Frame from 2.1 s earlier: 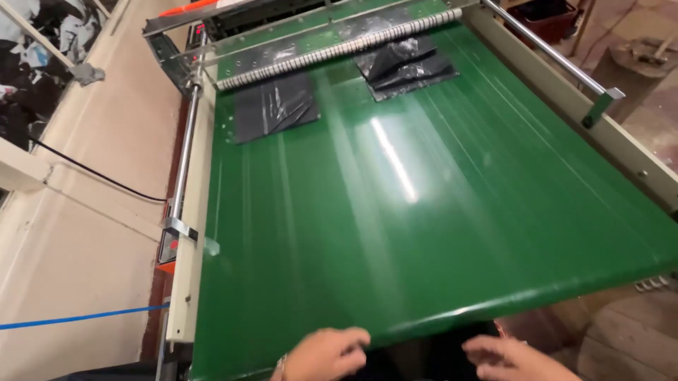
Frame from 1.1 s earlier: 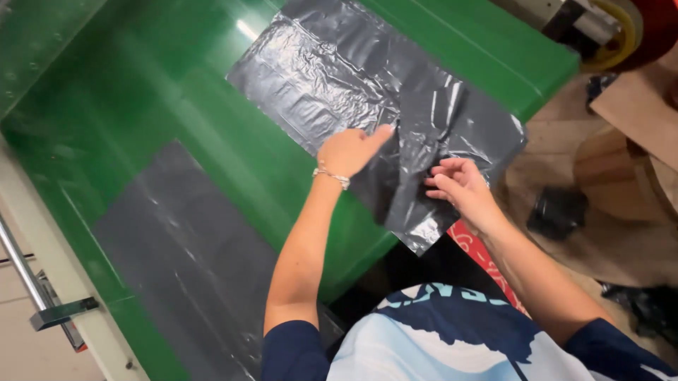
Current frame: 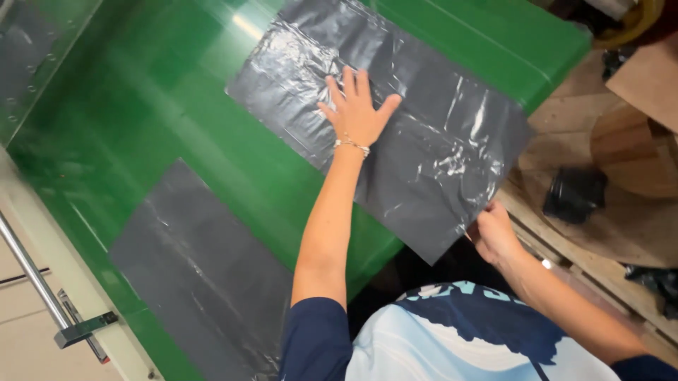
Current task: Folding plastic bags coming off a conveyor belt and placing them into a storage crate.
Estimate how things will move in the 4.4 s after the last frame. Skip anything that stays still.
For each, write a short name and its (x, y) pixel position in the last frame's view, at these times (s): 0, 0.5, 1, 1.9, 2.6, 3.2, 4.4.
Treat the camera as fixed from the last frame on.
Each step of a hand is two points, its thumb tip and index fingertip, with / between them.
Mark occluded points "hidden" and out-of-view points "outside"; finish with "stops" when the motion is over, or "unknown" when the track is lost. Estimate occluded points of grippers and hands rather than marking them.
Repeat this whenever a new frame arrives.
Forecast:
black plastic bag: (381, 125) (373, 114) (349, 104) (310, 69) (337, 86) (347, 75) (354, 106)
black plastic bag: (201, 275) (201, 275) (201, 275) (201, 275) (201, 275) (201, 275) (230, 265)
left hand: (398, 96)/(362, 72) (453, 129)/(431, 81) (397, 133)/(428, 112) (330, 82)/(300, 49) (314, 146)/(303, 119) (330, 151)/(326, 152) (287, 318)/(242, 302)
right hand: (458, 211)/(459, 196) (507, 176)/(464, 176) (442, 122)/(444, 121) (327, 19)/outside (398, 38)/(393, 39) (374, 124)/(343, 100) (345, 298)/(317, 267)

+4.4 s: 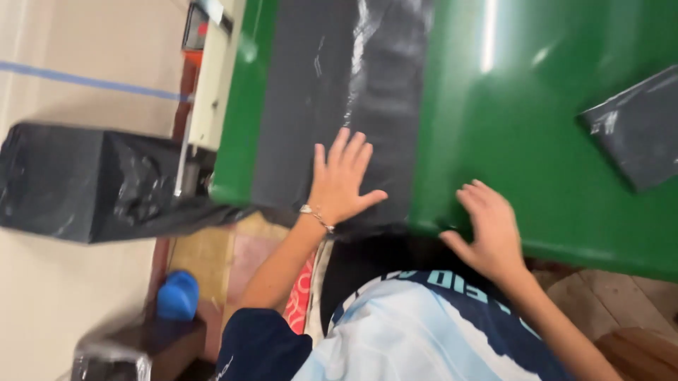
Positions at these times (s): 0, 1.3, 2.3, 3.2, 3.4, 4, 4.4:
black plastic bag: (344, 106) (347, 105) (363, 57) (349, 78) (347, 75) (361, 105) (362, 103)
left hand: (387, 196)/(369, 146) (325, 88)/(354, 108) (338, 66)/(335, 31) (289, 118)/(288, 93) (283, 99)/(279, 102) (315, 84)/(329, 103) (348, 91)/(331, 83)
right hand: (442, 235)/(459, 193) (366, 181)/(363, 178) (401, 6)/outside (392, 104)/(385, 95) (344, 111)/(332, 90) (382, 131)/(374, 125) (382, 110)/(380, 111)

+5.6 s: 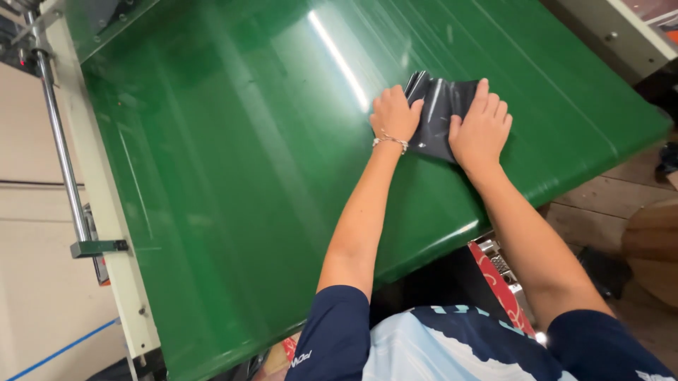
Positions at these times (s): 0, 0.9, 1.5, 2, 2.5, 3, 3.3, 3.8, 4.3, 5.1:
black plastic bag: (443, 116) outside outside outside outside outside outside (665, 123) hidden hidden
smartphone: hidden (641, 115) (641, 115) (625, 108) (598, 96) (598, 96) (598, 96) (598, 96) hidden hidden
left hand: (421, 103)/(402, 98) (374, 261)/(375, 262) (364, 271)/(368, 271) (370, 277)/(374, 277) (371, 275)/(375, 275) (379, 269)/(383, 269) (380, 271)/(384, 271) (383, 277)/(386, 276) (350, 304)/(353, 302) (294, 365)/(295, 367)
right hand: (454, 119)/(486, 82) outside outside (594, 101)/(663, 99) outside outside outside (651, 115)/outside unknown

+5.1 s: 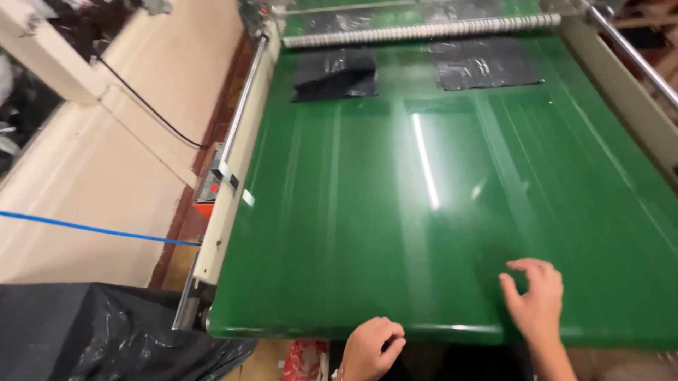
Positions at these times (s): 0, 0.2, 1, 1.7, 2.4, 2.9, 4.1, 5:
black plastic bag: (485, 61) (485, 61) (583, 219) (607, 230) (623, 242) (623, 248) (580, 242) (522, 220)
left hand: (402, 338)/(400, 340) (421, 335)/(419, 337) (509, 358)/(530, 313) (522, 304)/(521, 301) (542, 302)/(541, 301) (534, 309)/(530, 307) (486, 331)/(488, 322) (462, 173)/(452, 172)
right hand: (505, 277)/(512, 268) (560, 283)/(571, 273) (634, 309)/outside (673, 307)/outside (555, 336)/(576, 334) (553, 335)/(564, 335) (666, 347)/(654, 321) (571, 201)/(580, 199)

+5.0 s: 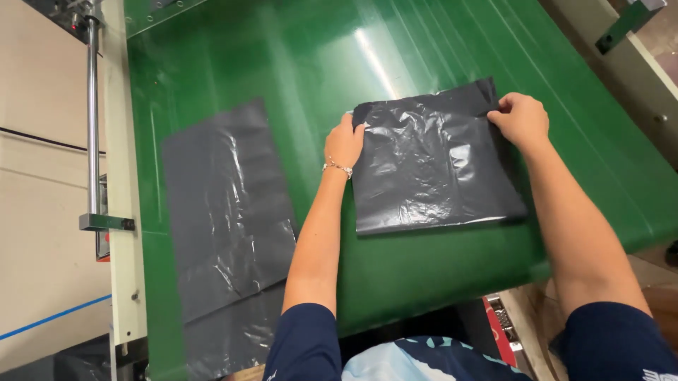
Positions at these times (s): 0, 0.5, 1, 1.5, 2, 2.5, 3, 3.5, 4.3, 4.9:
black plastic bag: (434, 164) (433, 158) (432, 186) (434, 195) (433, 191) (448, 197) (441, 195) stops
black plastic bag: (231, 233) (231, 233) (231, 233) (231, 233) (231, 233) (231, 233) (231, 233) (241, 261) (220, 280) (224, 269)
left hand: (363, 126)/(354, 127) (423, 159)/(415, 150) (332, 153)/(360, 158) (420, 192)/(406, 163) (380, 232)/(376, 222) (411, 161)/(418, 187) (353, 190)/(346, 181) (234, 260)/(229, 258) (266, 350)/(246, 332) (230, 343)/(213, 332)
right hand: (489, 116)/(499, 109) (464, 108)/(472, 95) (508, 196)/(496, 192) (429, 200)/(430, 174) (443, 208)/(450, 175) (455, 221)/(450, 223) (504, 240)/(519, 229) (287, 266)/(282, 227) (300, 351)/(257, 310) (272, 300)/(268, 289)

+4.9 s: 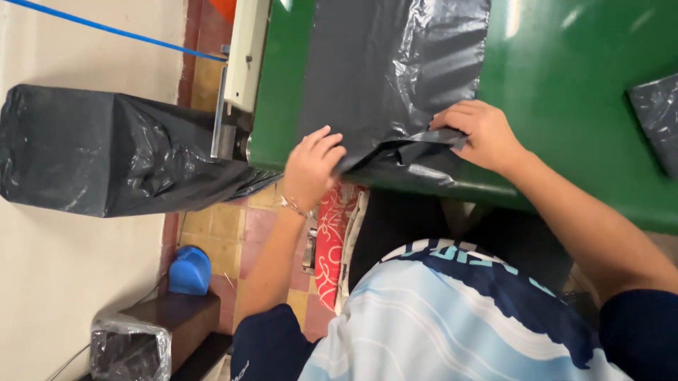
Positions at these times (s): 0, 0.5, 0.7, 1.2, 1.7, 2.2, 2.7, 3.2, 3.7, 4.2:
black plastic bag: (394, 85) (394, 75) (398, 68) (425, 87) (430, 61) (430, 55) (425, 61) (424, 88) (449, 92) (468, 94)
left hand: (354, 168)/(343, 148) (336, 133)/(330, 132) (332, 135)/(327, 139) (363, 188)/(353, 183) (338, 15)/(334, 20) (356, 7)/outside (359, 31)/(383, 33) (352, 118)/(325, 89) (386, 157)/(377, 158) (434, 75)/(417, 80)
right hand: (435, 144)/(432, 131) (451, 137)/(437, 127) (455, 129)/(447, 122) (489, 183)/(480, 176) outside/(490, 13) outside outside (494, 104)/(484, 103) (439, 158)/(428, 126) (484, 122)/(477, 111)

